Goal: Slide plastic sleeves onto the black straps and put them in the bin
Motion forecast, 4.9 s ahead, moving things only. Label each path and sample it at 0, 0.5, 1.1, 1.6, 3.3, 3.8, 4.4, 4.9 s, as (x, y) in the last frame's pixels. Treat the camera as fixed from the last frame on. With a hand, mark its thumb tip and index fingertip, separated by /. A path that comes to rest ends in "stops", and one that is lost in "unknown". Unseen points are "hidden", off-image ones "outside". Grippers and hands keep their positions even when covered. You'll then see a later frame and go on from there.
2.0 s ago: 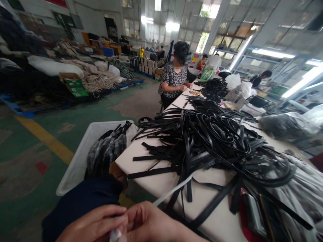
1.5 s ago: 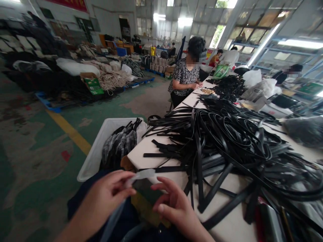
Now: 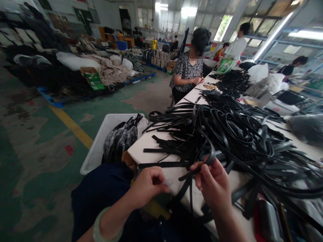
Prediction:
clear plastic sleeve: (165, 184) (167, 188) (170, 189) (167, 199) (185, 179) (205, 179) (217, 182) (209, 190)
black strap: (210, 151) (194, 155) (186, 157) (191, 159) (201, 173) (203, 181) (218, 183) (207, 191)
left hand: (172, 190)/(162, 189) (174, 188)/(170, 191) (172, 190)/(169, 192) (167, 203)/(164, 202) (166, 199)/(161, 204) (161, 200)/(158, 207) (164, 192)/(162, 194) (177, 195)/(175, 197)
right hand: (204, 164)/(205, 161) (181, 174)/(183, 171) (178, 176)/(172, 173) (181, 172)/(176, 169) (198, 188)/(190, 177) (176, 181)/(172, 172) (188, 176)/(183, 166) (182, 181)/(177, 174)

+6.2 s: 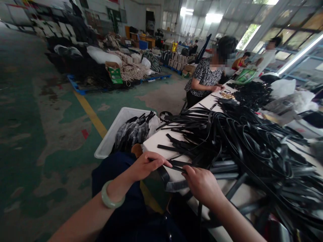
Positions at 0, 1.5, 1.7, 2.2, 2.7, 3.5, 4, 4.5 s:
black strap: hidden hidden hidden (232, 180) (248, 186) hidden hidden hidden
right hand: (185, 174)/(185, 173) (186, 173)/(183, 161) (198, 181)/(195, 168) (224, 189)/(240, 179) (245, 193)/(247, 188) (236, 177)/(253, 169) (201, 151)/(196, 144) (216, 155)/(211, 147)

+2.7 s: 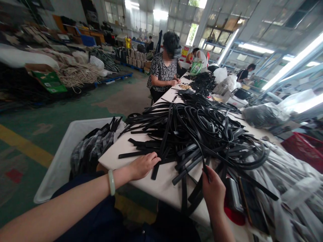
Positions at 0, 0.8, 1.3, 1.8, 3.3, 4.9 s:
clear plastic sleeve: hidden hidden hidden hidden (133, 169) (37, 203)
black strap: hidden hidden hidden hidden (156, 184) (144, 208)
left hand: (151, 166)/(160, 161) (153, 173)/(150, 183) (161, 134)/(163, 135) unknown
right hand: (203, 172)/(205, 167) (190, 163)/(201, 151) (164, 149)/(159, 143) (179, 147)/(174, 140) (162, 183)/(154, 171) (140, 234)/(139, 201)

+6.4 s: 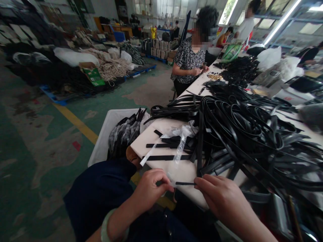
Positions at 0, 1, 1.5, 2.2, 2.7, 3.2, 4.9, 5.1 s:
clear plastic sleeve: (171, 184) (169, 193) (174, 193) (172, 194) (170, 199) (164, 198) (196, 182) (199, 184)
black strap: (189, 184) (187, 197) (189, 192) (189, 189) (191, 199) (186, 184) (196, 182) (198, 184)
left hand: (173, 186)/(170, 190) (167, 191)/(171, 198) (175, 191)/(176, 195) (175, 188)/(175, 193) (173, 196)/(173, 201) (166, 192)/(165, 198) (164, 192)/(167, 189) (160, 213)/(167, 192)
right hand: (201, 187)/(195, 187) (196, 195)/(199, 201) (195, 190)/(203, 199) (195, 189)/(199, 189) (198, 199)/(203, 204) (204, 184)/(192, 181) (167, 194)/(162, 184) (173, 195)/(167, 187)

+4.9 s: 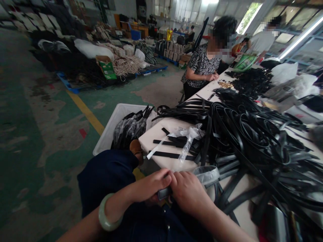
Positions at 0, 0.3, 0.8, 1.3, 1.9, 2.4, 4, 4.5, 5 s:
clear plastic sleeve: (206, 175) (209, 177) (149, 133) (103, 126) (117, 126) hidden hidden hidden hidden
black strap: (206, 175) (209, 177) (175, 134) (114, 115) (120, 124) hidden hidden hidden hidden
clear plastic sleeve: (163, 142) (163, 142) (163, 142) (163, 142) (163, 142) (167, 138) (121, 195) (170, 192) (173, 186)
clear plastic sleeve: (187, 145) (187, 145) (187, 145) (187, 145) (187, 145) (193, 132) (186, 143) (194, 139) (194, 139)
left hand: (173, 181)/(174, 181) (169, 199)/(174, 183) (92, 155)/(100, 156) unknown
right hand: (172, 186)/(169, 176) (178, 187)/(174, 179) (182, 134)/(175, 126) (123, 106)/(125, 108) (184, 163)/(178, 152) (180, 134)/(179, 127) (190, 136)/(193, 127) (175, 186)/(175, 195) (180, 183)/(177, 195)

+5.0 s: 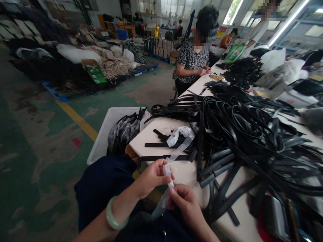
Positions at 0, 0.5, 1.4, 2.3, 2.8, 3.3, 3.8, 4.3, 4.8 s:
clear plastic sleeve: (166, 192) (162, 196) (156, 194) (166, 192) (166, 198) (168, 195) (167, 194) (173, 186) (166, 186)
black strap: hidden (219, 163) (197, 181) (193, 182) (193, 181) (193, 182) (191, 182) (190, 183) (185, 171)
left hand: (175, 180)/(171, 172) (171, 176)/(167, 175) (165, 184)/(160, 188) (168, 194)/(167, 197) (170, 194)/(164, 203) (171, 191)/(167, 202) (173, 191)/(169, 202) (176, 188)/(178, 194) (161, 203)/(155, 215)
right hand: (170, 190)/(168, 203) (164, 195)/(162, 208) (174, 215)/(174, 217) (172, 192)/(172, 195) (188, 180)/(176, 173) (190, 178)/(180, 175) (192, 178)/(183, 174) (189, 180)/(183, 178) (188, 185)/(180, 174)

